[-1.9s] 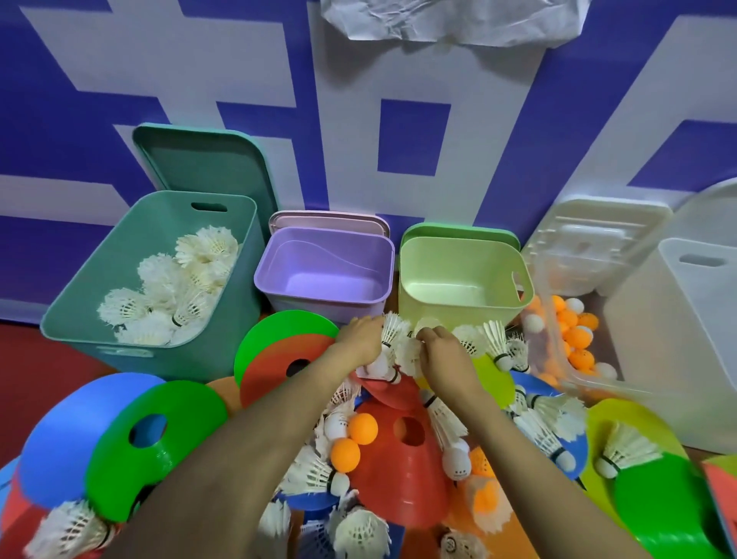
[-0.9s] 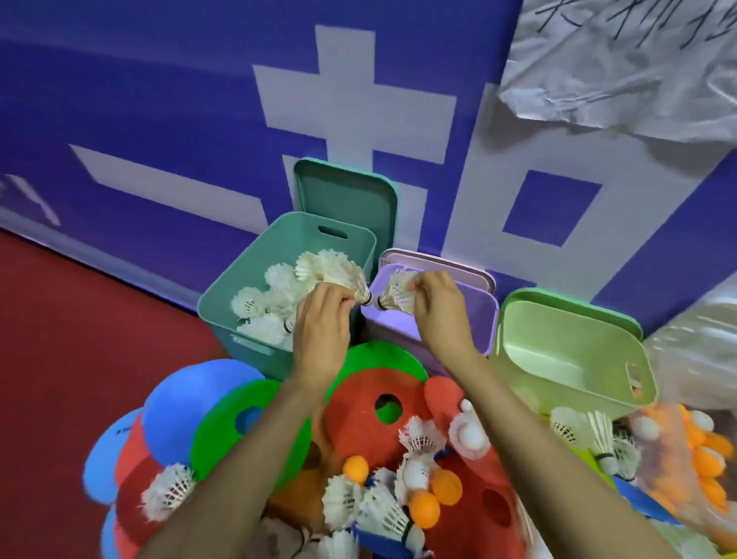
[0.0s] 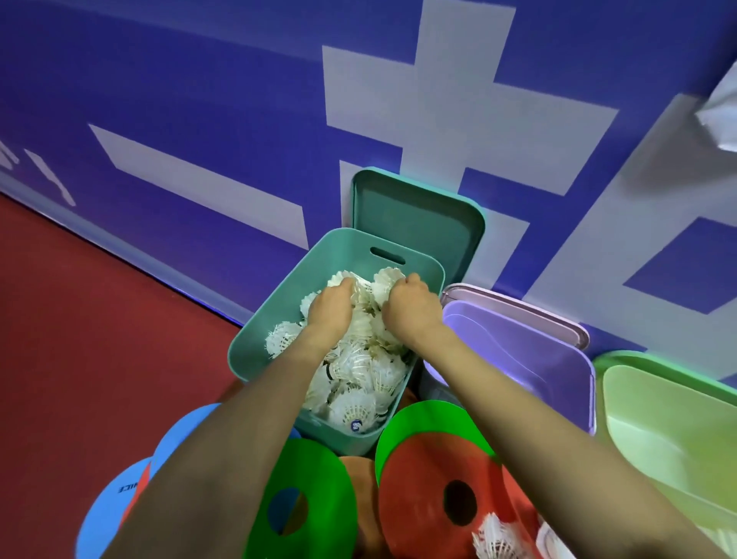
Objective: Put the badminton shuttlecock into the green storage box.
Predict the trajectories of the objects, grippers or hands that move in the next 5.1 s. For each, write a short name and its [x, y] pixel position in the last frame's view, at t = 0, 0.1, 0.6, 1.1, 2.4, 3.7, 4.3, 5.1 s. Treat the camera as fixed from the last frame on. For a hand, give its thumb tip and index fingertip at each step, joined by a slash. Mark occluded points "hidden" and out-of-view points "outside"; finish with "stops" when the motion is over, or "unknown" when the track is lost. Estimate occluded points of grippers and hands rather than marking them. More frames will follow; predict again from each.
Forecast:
white feather shuttlecock: [344, 285] [347, 285] [350, 294] [357, 302] [357, 302] [357, 302] [357, 302] hidden
white feather shuttlecock: [388, 285] [388, 285] [387, 302] stops
white plastic shuttlecock: [555, 544] [555, 544] [555, 544] [555, 544] [615, 540] outside outside [421, 294]
white feather shuttlecock: [703, 558] [703, 558] [703, 558] [703, 558] [703, 558] outside [728, 549] [356, 321]
left hand: [338, 298]/[347, 293] [339, 297]/[349, 295] [340, 323]/[353, 306] [568, 470]/[576, 446] outside/[640, 533] [688, 549]/[698, 534] outside/[721, 553] [355, 334]/[354, 327]
right hand: [396, 298]/[403, 285] [398, 297]/[404, 284] [401, 324]/[402, 307] [644, 505]/[639, 486] outside/[637, 546] outside outside [414, 317]/[422, 305]

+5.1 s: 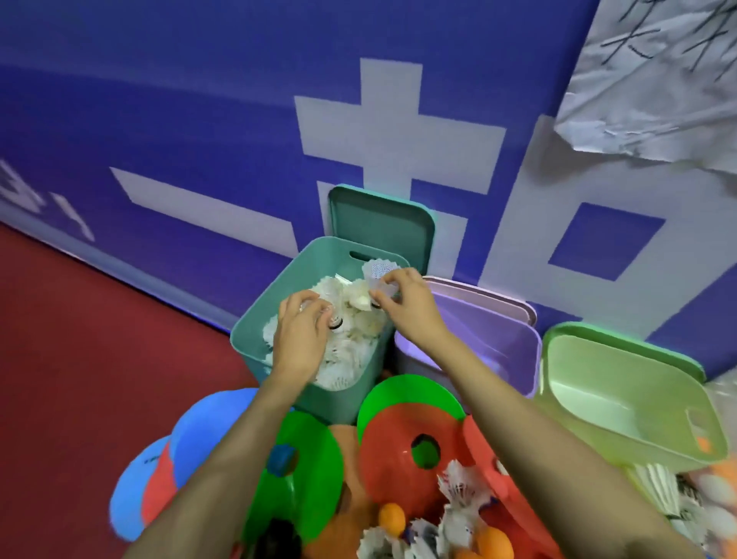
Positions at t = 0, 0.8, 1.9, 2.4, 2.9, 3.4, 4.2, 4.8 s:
white feather shuttlecock: [329, 302] [331, 268] stops
white feather shuttlecock: hidden hidden [535, 454] [532, 453] [523, 455] [478, 374] [309, 253] [307, 283]
white feather shuttlecock: hidden hidden [567, 455] [567, 447] [560, 437] [529, 390] [366, 245] [362, 268]
left hand: [329, 311]/[329, 308] [325, 281]/[333, 266] [518, 451]/[523, 431] [519, 447]/[540, 434] [520, 456]/[515, 444] [483, 394]/[476, 396] [314, 263]/[314, 268] [315, 293]/[314, 303]
right hand: [374, 294]/[382, 286] [380, 293]/[384, 275] [554, 472]/[561, 449] [561, 470]/[560, 453] [564, 455]/[556, 448] [536, 413]/[533, 415] [373, 258]/[368, 256] [353, 274]/[363, 276]

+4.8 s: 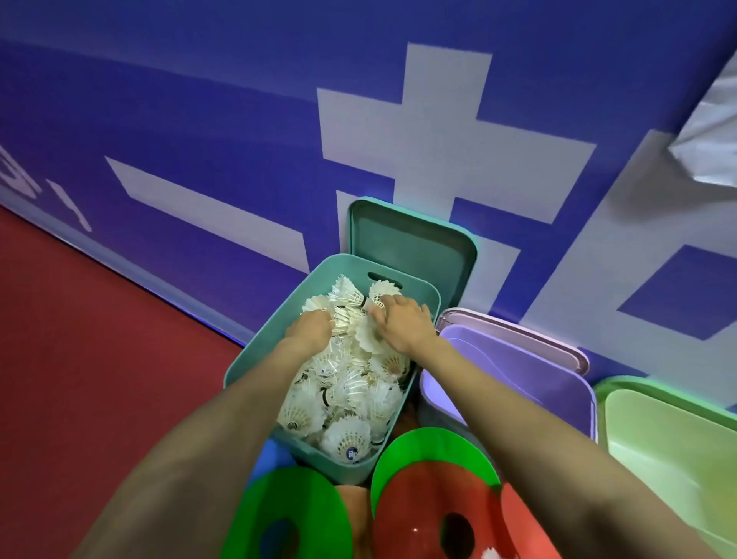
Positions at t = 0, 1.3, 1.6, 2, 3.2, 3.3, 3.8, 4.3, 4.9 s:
white feather shuttlecock: hidden [584, 518] [566, 515] [566, 542] [403, 347] [396, 348] [381, 379] [395, 387] hidden
white feather shuttlecock: outside outside outside outside [357, 367] [356, 365] [357, 415] [373, 421] hidden
left hand: [327, 320]/[325, 331] [524, 529]/[524, 515] outside outside [339, 368]/[350, 366] [337, 368]/[350, 367] [343, 401]/[355, 406] [349, 420]/[370, 398] outside
right hand: [373, 304]/[384, 304] [593, 536]/[592, 493] [577, 524]/[579, 496] [580, 545]/[565, 520] [417, 345]/[402, 320] [408, 345]/[392, 318] [396, 366]/[387, 360] [429, 415]/[416, 404] outside

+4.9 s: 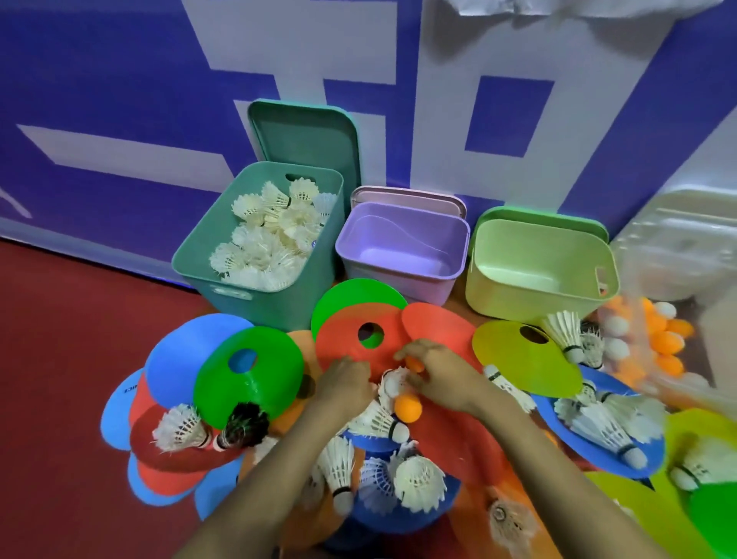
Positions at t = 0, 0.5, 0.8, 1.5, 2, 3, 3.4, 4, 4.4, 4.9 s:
white feather shuttlecock: [394, 385] [384, 393] [392, 385] [530, 308] [563, 327] [473, 322] [473, 322] [465, 318] [472, 328] [463, 309]
orange ping-pong ball: [408, 407] [456, 388] [485, 376] [570, 342] [624, 365] [681, 336] hidden hidden hidden hidden
white ping-pong ball: hidden hidden hidden hidden [598, 340] [657, 327] hidden hidden hidden hidden
white feather shuttlecock: [636, 415] [636, 415] [636, 415] [636, 415] [636, 415] [636, 415] [636, 415] [638, 414] [605, 371] [534, 320]
left hand: [374, 377]/[368, 373] [371, 397]/[375, 384] [377, 384]/[386, 365] [532, 324]/[530, 304] [562, 338]/[553, 315] [657, 319]/[681, 312] [653, 325]/[675, 312] [493, 346]/[504, 327] [469, 327]/[474, 309] [460, 309]/[458, 300]
right hand: [408, 376]/[394, 358] [386, 398]/[380, 371] [390, 396]/[384, 366] [555, 315]/[552, 296] [617, 331]/[597, 322] [687, 334]/[696, 328] [689, 360]/[700, 342] [617, 417]/[610, 402] [575, 422]/[581, 392] [542, 339]/[532, 311]

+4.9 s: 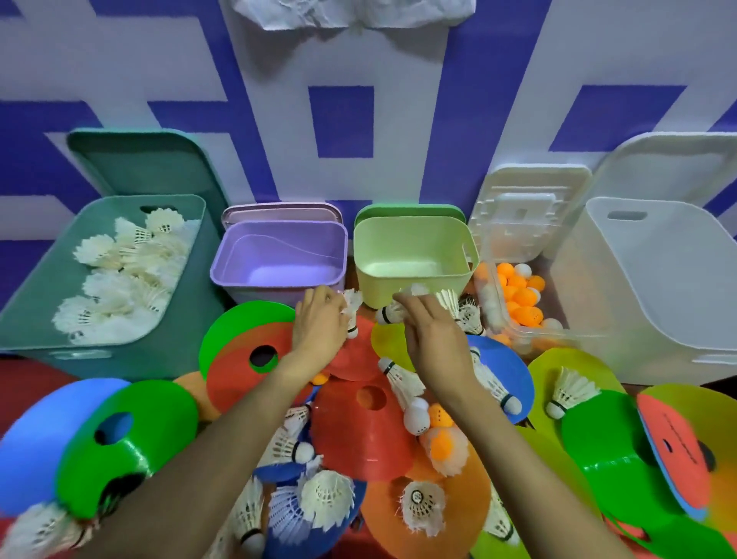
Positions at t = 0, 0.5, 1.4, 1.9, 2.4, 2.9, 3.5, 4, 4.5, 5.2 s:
white feather shuttlecock: [349, 310] [148, 290] [74, 308] [73, 309] [73, 309] [73, 309] [73, 309] [73, 309] hidden hidden
white feather shuttlecock: [401, 307] [182, 253] [184, 209] [196, 233] [186, 237] [193, 234] stops
white feather shuttlecock: hidden [237, 452] [237, 452] [237, 452] [237, 452] [237, 452] [236, 452] [228, 367] [104, 278] [94, 304]
white feather shuttlecock: [286, 447] [286, 447] [286, 447] [286, 447] [286, 447] [286, 447] [266, 443] [279, 359] [178, 241] [124, 294]
left hand: [343, 310]/[341, 303] [131, 293]/[134, 299] [63, 317]/[81, 318] [82, 305]/[95, 296] [105, 302]/[116, 290] [215, 379]/[219, 362] [211, 447]/[227, 432] [196, 383]/[215, 377] [99, 289]/[98, 277] [61, 308]/[83, 301]
right hand: [410, 323]/[396, 299] [186, 261]/[170, 241] [182, 199]/[168, 193] [193, 224]/[180, 226] [180, 242]/[167, 231] [248, 383]/[240, 377] [267, 451]/[257, 420] [276, 376]/[282, 357] [176, 248]/[188, 253] [114, 297]/[135, 294]

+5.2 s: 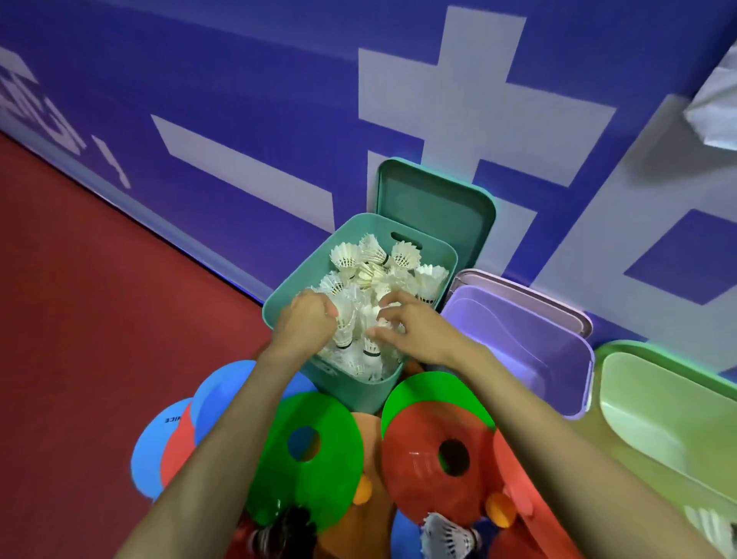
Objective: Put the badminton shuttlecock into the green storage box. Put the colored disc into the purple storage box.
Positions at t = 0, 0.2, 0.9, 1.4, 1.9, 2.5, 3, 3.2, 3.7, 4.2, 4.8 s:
green disc cone: [305, 456] [305, 456] [305, 456] [305, 456] [305, 456] [308, 460] [334, 473] [347, 486] [360, 486] [421, 516] [492, 421]
red disc cone: [443, 459] [443, 459] [443, 459] [443, 459] [443, 459] [435, 468] [435, 453] [445, 450] [452, 447] [501, 428] [568, 365]
white feather shuttlecock: [343, 320] [331, 318] [336, 340] hidden hidden hidden hidden hidden hidden hidden hidden
white feather shuttlecock: [372, 327] [362, 345] [370, 349] [374, 348] hidden hidden hidden hidden hidden hidden hidden
left hand: [322, 314]/[337, 313] [309, 314]/[326, 312] [316, 332]/[320, 337] [350, 338]/[354, 325] [364, 491]/[364, 453] [328, 490]/[344, 433] [365, 474]/[390, 457] [369, 482]/[386, 466] [391, 478]/[401, 457] [484, 521]/[442, 455] [534, 487]/[538, 399]
right hand: [369, 331]/[379, 331] [363, 345]/[371, 345] [372, 352]/[381, 362] [385, 353]/[388, 336] [443, 496]/[444, 463] [440, 478]/[436, 447] [427, 484]/[457, 428] [425, 507]/[465, 429] [416, 512]/[478, 422] [474, 465]/[518, 419] [618, 342]/[570, 353]

